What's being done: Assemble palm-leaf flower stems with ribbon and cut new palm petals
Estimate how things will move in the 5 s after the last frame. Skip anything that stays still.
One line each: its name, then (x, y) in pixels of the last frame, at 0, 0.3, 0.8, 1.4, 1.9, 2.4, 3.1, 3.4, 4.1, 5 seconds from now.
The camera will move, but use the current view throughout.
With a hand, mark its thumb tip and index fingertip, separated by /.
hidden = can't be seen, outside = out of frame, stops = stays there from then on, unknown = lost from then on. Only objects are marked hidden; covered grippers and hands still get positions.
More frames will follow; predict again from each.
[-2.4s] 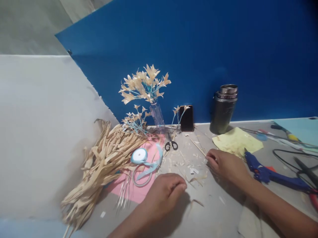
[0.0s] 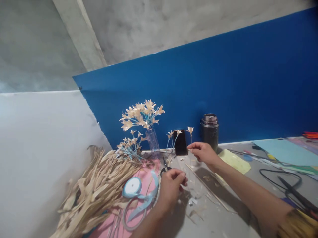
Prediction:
light blue ribbon strip: (139, 210) (139, 210) (139, 210) (139, 210) (139, 210) (139, 210) (158, 217) (173, 223) (188, 202) (197, 203)
single palm-leaf flower on a wire stem: (191, 134) (182, 131) (178, 133) (172, 136) stops
left hand: (187, 173)/(186, 179) (174, 179)/(174, 184) (169, 179)/(171, 183) (179, 184)/(180, 191) (172, 156)/(173, 156) (137, 185)/(139, 190) (145, 200)/(146, 205) (177, 205)/(174, 214) (187, 204)/(181, 212) (190, 210)/(187, 222)
right hand: (190, 150)/(187, 149) (181, 142)/(182, 140) (168, 142)/(170, 140) (173, 170)/(174, 171) (190, 143)/(192, 142) unknown

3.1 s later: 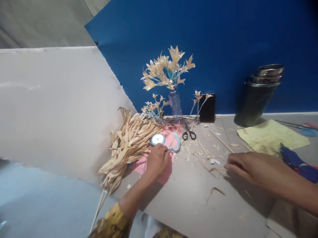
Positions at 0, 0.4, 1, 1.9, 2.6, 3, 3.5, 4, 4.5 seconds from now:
light blue ribbon strip: (180, 164) (193, 170) (211, 158) (219, 159) (219, 158) (209, 152) (197, 142) (228, 159) (230, 155)
left hand: (168, 152)/(169, 155) (202, 160)/(197, 165) (213, 161)/(204, 165) (214, 166)/(209, 173) (212, 168)/(206, 171) (201, 158)/(201, 158) (191, 150)/(194, 146) (221, 169)/(222, 171) (222, 162)/(219, 153)
right hand: (228, 166)/(236, 173) (211, 168)/(205, 158) (231, 149)/(237, 158) (228, 152)/(232, 160) (231, 146)/(239, 159) (265, 126)/(270, 134) (246, 140)/(245, 144) (231, 151)/(232, 161) (236, 144)/(229, 151)

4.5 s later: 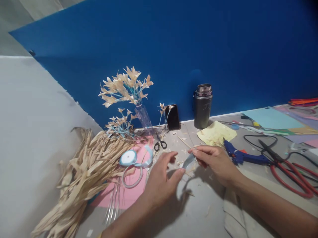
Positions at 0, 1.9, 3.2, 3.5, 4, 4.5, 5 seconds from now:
light blue ribbon strip: (188, 161) (187, 141) (201, 134) stops
blue hot glue gun: (239, 156) (237, 154) hidden (214, 136) (216, 138) (212, 141) (216, 139)
left hand: (183, 169)/(181, 160) (189, 142)/(188, 145) (198, 136)/(199, 136) stops
right hand: (191, 150)/(189, 156) (260, 159)/(246, 154) unknown

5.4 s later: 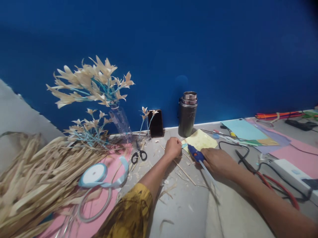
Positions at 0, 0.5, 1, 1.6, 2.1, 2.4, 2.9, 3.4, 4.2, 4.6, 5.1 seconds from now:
light blue ribbon strip: (184, 145) (183, 145) (183, 145) (185, 140) (174, 153) (160, 163) (151, 162) (175, 162) (191, 154) (190, 157) (187, 163)
single palm-leaf flower on a wire stem: (145, 114) (145, 114) (145, 114) (145, 114) (145, 114) (145, 114) (145, 114) (145, 114) (144, 117) (175, 127) (183, 137)
blue hot glue gun: (197, 155) (194, 157) (194, 157) (215, 159) (234, 172) stops
left hand: (179, 145)/(182, 146) (180, 145)/(182, 146) (180, 146)/(182, 146) (189, 136)/(184, 135) (173, 153)/(169, 149) (156, 165)/(154, 159) (146, 167)/(145, 160) (172, 155)/(168, 151) (145, 127)/(145, 129) (178, 152)/(174, 155) (188, 167)/(184, 171)
right hand: (200, 158)/(202, 160) (199, 161)/(202, 163) (199, 159)/(202, 162) (221, 160)/(212, 156) (188, 144)/(186, 151) (173, 156)/(169, 148) (184, 151)/(184, 155) (173, 155)/(174, 159) (188, 145)/(186, 151) (186, 148)/(183, 151) (183, 150)/(182, 155)

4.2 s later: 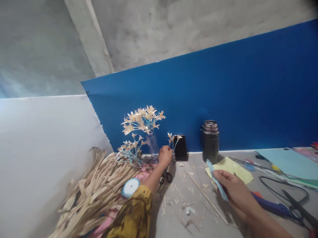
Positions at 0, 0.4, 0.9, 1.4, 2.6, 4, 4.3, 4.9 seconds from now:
light blue ribbon strip: (217, 180) (215, 182) (213, 187) (209, 184) (202, 191) (205, 189) stops
single palm-leaf flower on a wire stem: (171, 140) (199, 151) (206, 161) (210, 168) (200, 172) (198, 172) (198, 172) (199, 170)
left hand: (172, 149)/(172, 151) (202, 174)/(199, 178) (213, 190)/(210, 195) (219, 195)/(215, 204) (200, 173)/(197, 177) (199, 173)/(193, 173) (199, 173)/(195, 173) (201, 175)/(195, 178)
right hand: (212, 170)/(212, 177) (209, 172)/(208, 176) (208, 174)/(207, 180) (207, 176)/(211, 179) (201, 183)/(201, 188) (203, 180)/(202, 180) (202, 180)/(202, 180) (205, 183)/(202, 184)

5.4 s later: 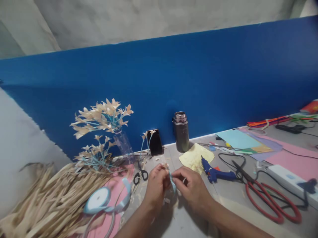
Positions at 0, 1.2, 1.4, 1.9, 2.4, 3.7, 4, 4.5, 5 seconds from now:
light blue ribbon strip: (172, 182) (174, 181) (174, 180) (171, 174) (171, 173) (173, 172) (172, 175) (175, 174) (186, 171)
single palm-leaf flower on a wire stem: (166, 169) (167, 167) (166, 168) (165, 167) (165, 166) (166, 165) (164, 167) (163, 164) (176, 157)
left hand: (171, 170)/(166, 172) (171, 171)/(168, 175) (171, 172)/(167, 176) (168, 173)/(166, 176) (167, 171)/(167, 173) (171, 170)/(170, 174) (170, 168)/(168, 175) (169, 166)/(167, 171) (180, 158)/(176, 160)
right hand: (176, 178)/(171, 181) (175, 176)/(173, 179) (175, 175)/(176, 179) (174, 180)/(174, 180) (176, 177)/(172, 177) (176, 173)/(171, 172) (175, 176)/(170, 174) (182, 178)/(182, 181) (224, 174)/(216, 172)

